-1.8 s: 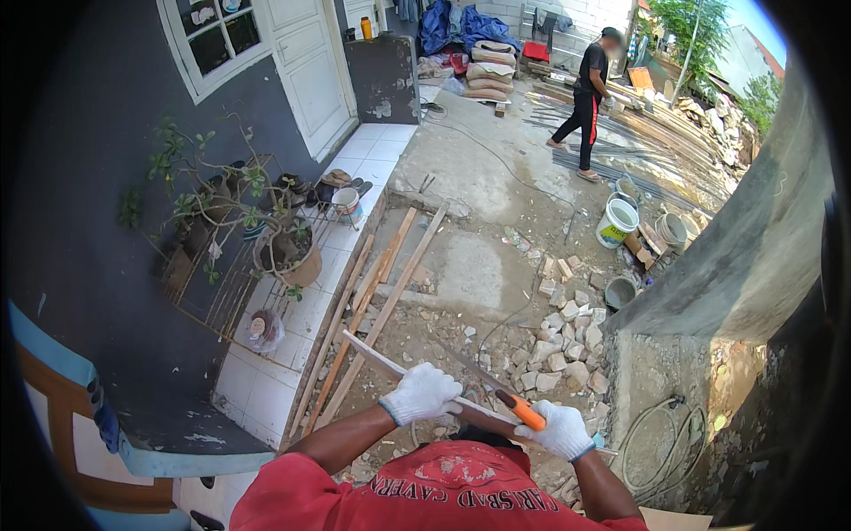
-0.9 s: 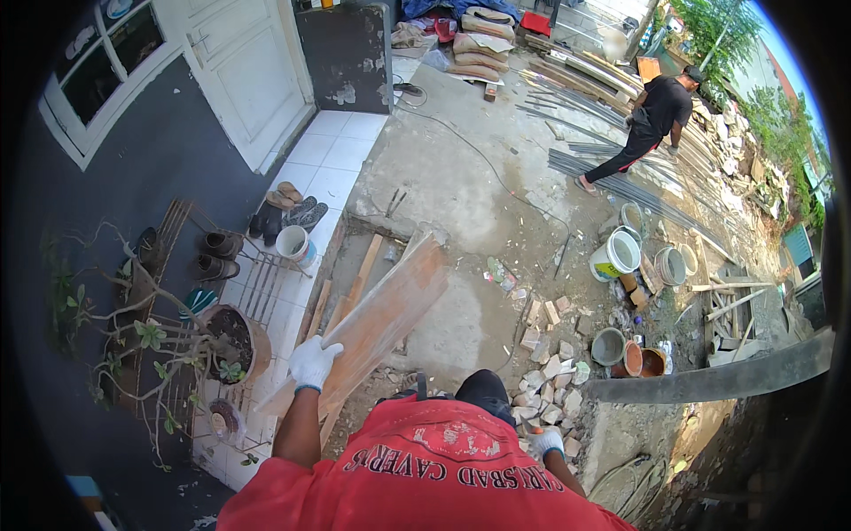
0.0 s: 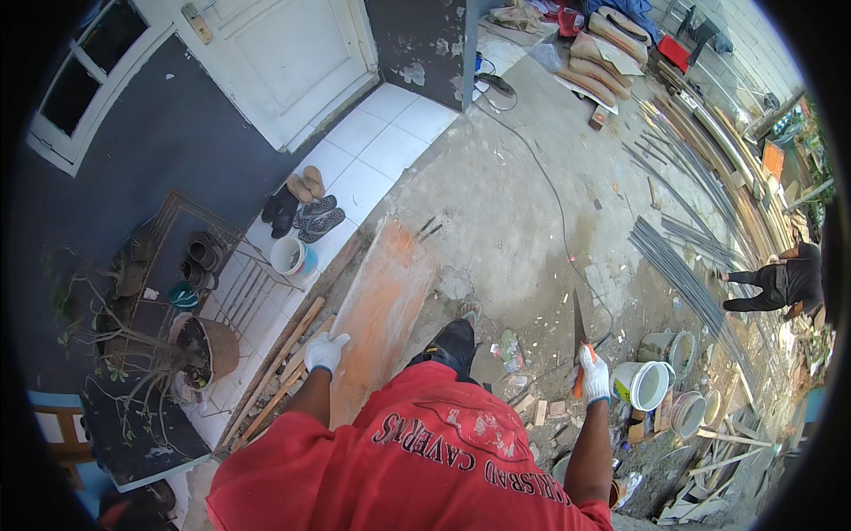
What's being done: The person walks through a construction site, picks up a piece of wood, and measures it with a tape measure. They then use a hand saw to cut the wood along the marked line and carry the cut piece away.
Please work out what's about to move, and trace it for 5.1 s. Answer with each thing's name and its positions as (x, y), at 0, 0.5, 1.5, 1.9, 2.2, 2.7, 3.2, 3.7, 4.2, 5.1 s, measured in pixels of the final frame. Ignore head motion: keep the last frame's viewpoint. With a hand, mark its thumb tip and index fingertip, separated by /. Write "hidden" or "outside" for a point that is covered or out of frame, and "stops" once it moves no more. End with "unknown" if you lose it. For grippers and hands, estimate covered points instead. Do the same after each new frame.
wooden board: (376, 319) (388, 233) (480, 210) (527, 219) (546, 226) (534, 221) (541, 220) (482, 239) (464, 201) (481, 230)
hand saw with orange handle: (580, 339) (494, 145) (399, 92) (399, 118) (407, 180) hidden hidden hidden (374, 136) (375, 158)
left hand: (349, 336)/(330, 338) (373, 257)/(360, 272) (511, 208)/(527, 230) (558, 205)/(575, 216) (561, 214)/(572, 219) (544, 194)/(547, 201) (547, 195)/(551, 202) (507, 221)/(512, 233) (498, 182)/(506, 194) (514, 187)/(522, 193)
right hand: (582, 351)/(579, 361) (522, 165)/(525, 180) (421, 92)/(425, 92) (397, 121)/(405, 111) (395, 173)/(395, 166) (399, 213)/(390, 209) (389, 176)/(384, 171) (387, 133)/(378, 133) (412, 141)/(404, 134) (360, 208)/(358, 205)

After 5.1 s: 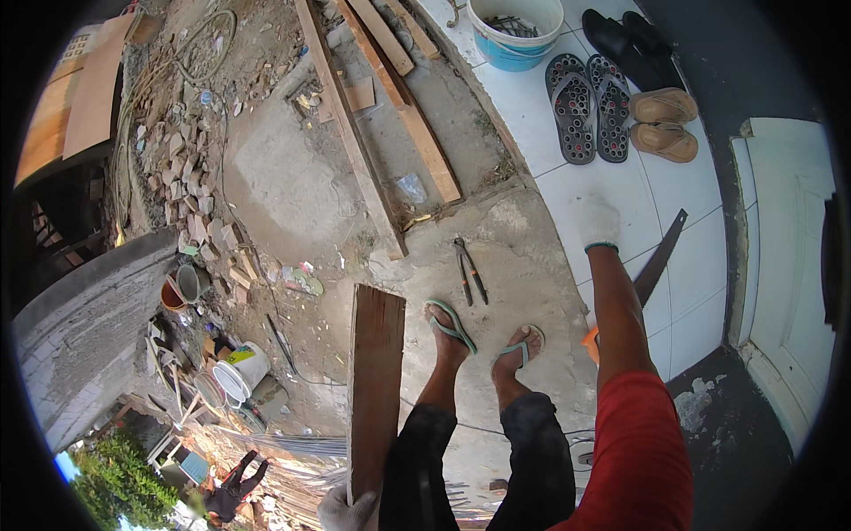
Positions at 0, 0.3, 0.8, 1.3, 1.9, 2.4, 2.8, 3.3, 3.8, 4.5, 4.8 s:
wooden board: (375, 398) (378, 396) (311, 392) (270, 329) (312, 335) (258, 332) (257, 419) (210, 479) (206, 349) (233, 453) (245, 477)
left hand: (367, 496)/(358, 492) (367, 490)/(359, 484) (306, 452)/(304, 443) (263, 407)/(260, 401) (293, 413)/(294, 415) (270, 426)/(280, 442) (271, 445)/(277, 443) unknown
right hand: (575, 202)/(586, 198) (578, 232)/(586, 230) (618, 210)/(619, 212) (558, 3)/(573, 13) (522, 49)/(535, 54) (590, 50)/(591, 49) (194, 185)/(190, 142) (152, 463)/(147, 440) (183, 339)/(173, 305) (212, 443)/(208, 429) (230, 471)/(225, 460)

